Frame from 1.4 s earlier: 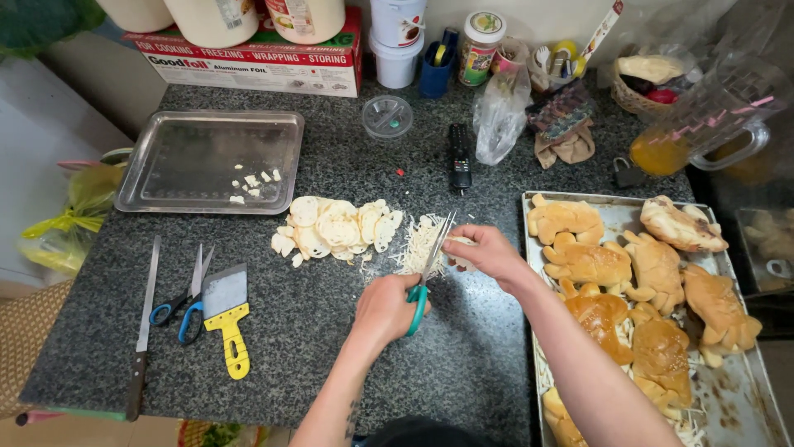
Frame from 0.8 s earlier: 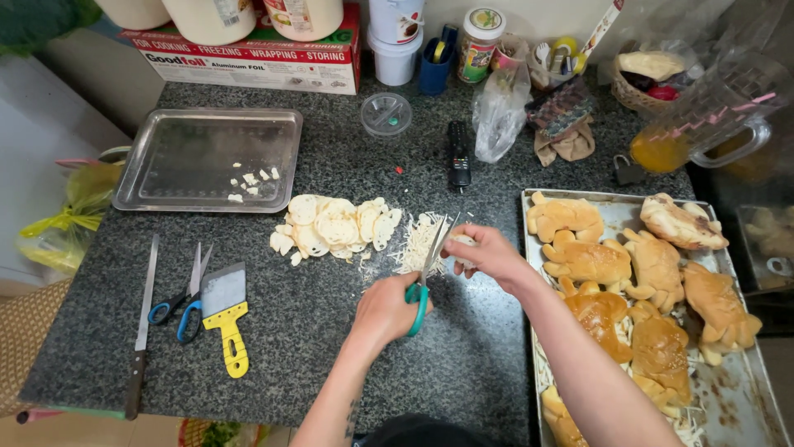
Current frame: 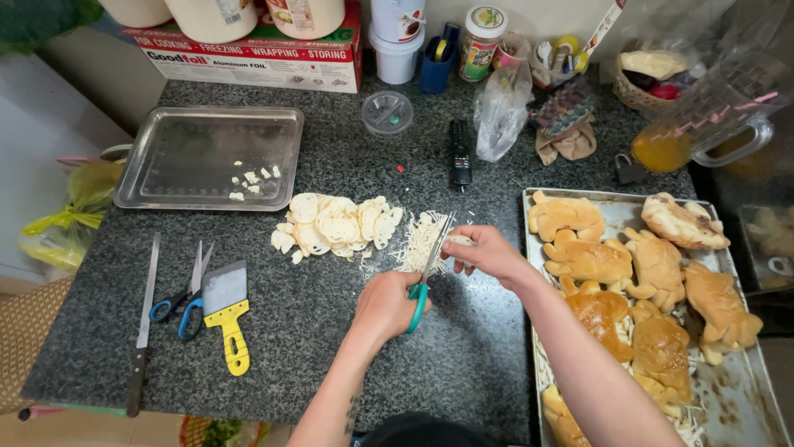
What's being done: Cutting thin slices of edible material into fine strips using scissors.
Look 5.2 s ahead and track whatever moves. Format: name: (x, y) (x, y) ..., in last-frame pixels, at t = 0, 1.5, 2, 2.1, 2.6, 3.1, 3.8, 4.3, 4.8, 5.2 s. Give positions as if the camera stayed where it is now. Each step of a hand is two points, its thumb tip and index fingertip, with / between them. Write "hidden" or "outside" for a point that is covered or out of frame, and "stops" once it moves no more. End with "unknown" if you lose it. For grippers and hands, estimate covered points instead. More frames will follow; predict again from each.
left hand: (431, 302)/(425, 294) (431, 301)/(426, 282) (430, 301)/(426, 294) (430, 300)/(426, 296) (432, 301)/(424, 276) (431, 299)/(429, 291) (431, 301)/(427, 282) (432, 297)/(427, 284) (430, 300)/(426, 277) (430, 298)/(431, 283)

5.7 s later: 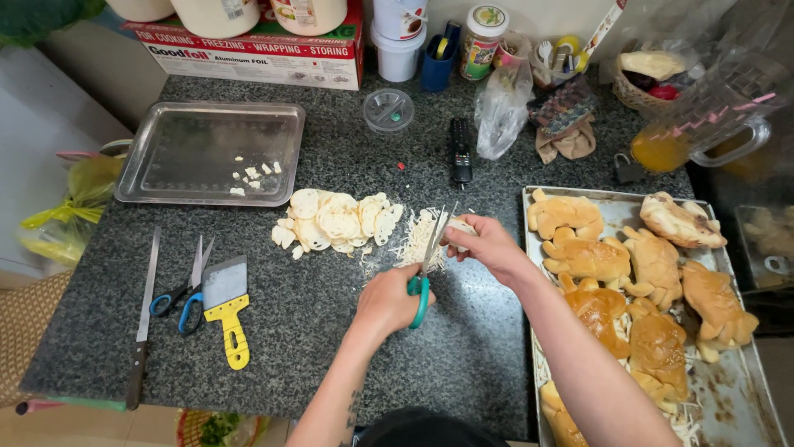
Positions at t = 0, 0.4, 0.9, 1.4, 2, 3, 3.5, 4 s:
left hand: (434, 299)/(424, 272) (432, 298)/(430, 289) (435, 297)/(424, 273) (432, 295)/(427, 290) (435, 296)/(423, 270) (433, 297)/(424, 271) (432, 295)/(427, 280) (433, 292)/(422, 290)

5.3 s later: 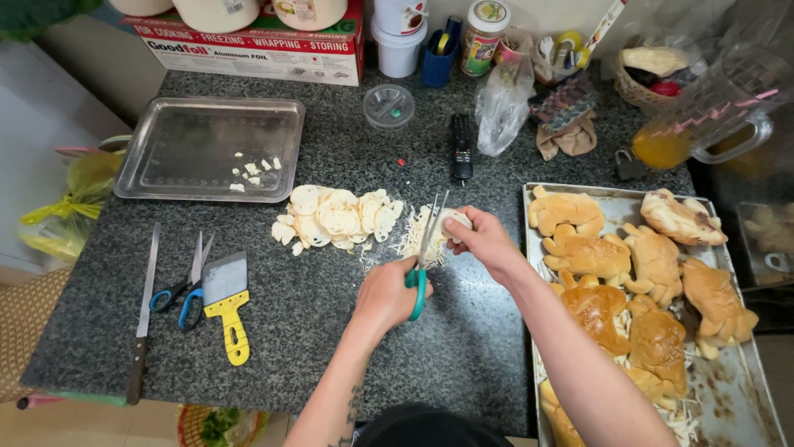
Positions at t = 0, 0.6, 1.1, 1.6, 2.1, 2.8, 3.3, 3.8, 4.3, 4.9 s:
left hand: (434, 289)/(423, 270) (433, 290)/(428, 280) (432, 287)/(423, 267) (432, 289)/(427, 273) (434, 287)/(427, 283) (432, 292)/(428, 282) (433, 289)/(425, 274) (433, 294)/(427, 279) (433, 291)/(429, 287) (432, 294)/(426, 272)

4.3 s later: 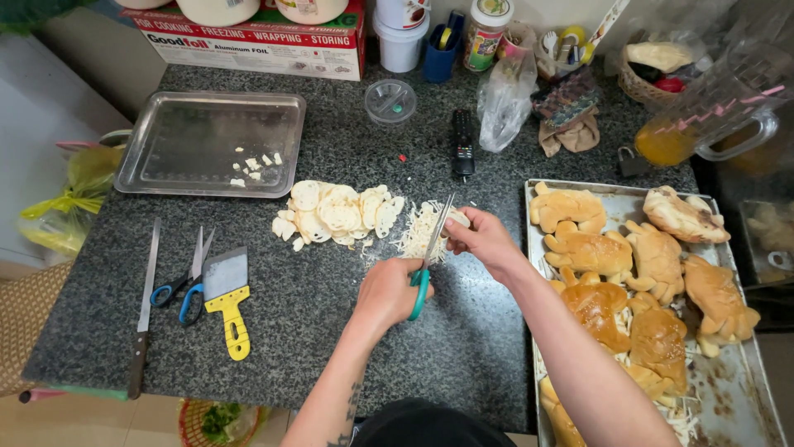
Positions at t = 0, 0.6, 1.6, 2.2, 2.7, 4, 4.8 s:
left hand: (433, 288)/(428, 284) (431, 291)/(425, 268) (425, 284)/(418, 277) (430, 285)/(418, 260) (435, 287)/(423, 266) (433, 291)/(424, 270) (429, 292)/(418, 271)

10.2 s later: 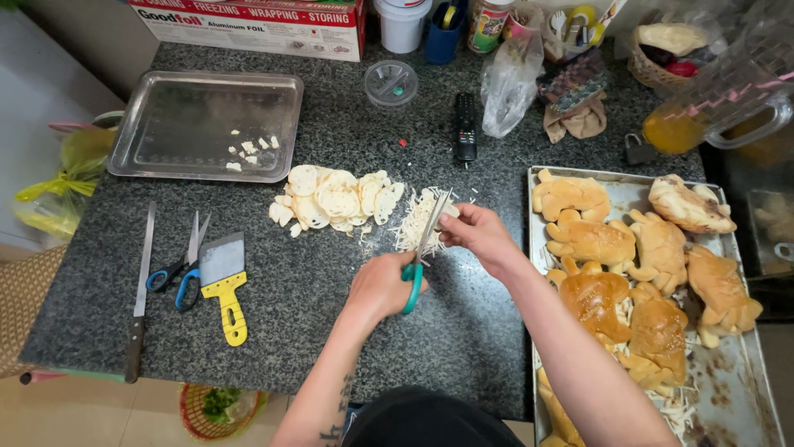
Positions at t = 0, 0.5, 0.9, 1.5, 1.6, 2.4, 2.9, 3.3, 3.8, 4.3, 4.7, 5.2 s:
teal-handled scissors: (418, 253) (421, 254) (417, 250) (421, 253) (421, 253) (415, 250) (419, 251) (420, 251) (413, 252) (410, 247) (402, 241) (401, 246)
thin pale food slice: (449, 211) (451, 210) (455, 204) (452, 208) (452, 208) (453, 203) (449, 206) (450, 208) (450, 225) (473, 227) (481, 222) (483, 223)
left hand: (427, 284)/(421, 265) (427, 280)/(422, 270) (428, 280)/(418, 259) (428, 283)/(422, 262) (428, 283)/(422, 262) (424, 279)/(417, 258) (425, 281)/(422, 267) (428, 281)/(421, 272) (421, 277)/(412, 272) (416, 270)/(408, 254) (408, 267)/(396, 247) (402, 275)/(396, 251)
right hand: (439, 216)/(441, 220) (441, 216)/(443, 218) (447, 210)/(449, 211) (441, 213)/(444, 217) (441, 214)/(444, 218) (446, 208)/(448, 209) (440, 212)/(442, 214) (441, 214)/(444, 217) (444, 233)/(449, 237) (470, 231)/(471, 234) (474, 229)/(477, 224) (481, 232)/(481, 231)

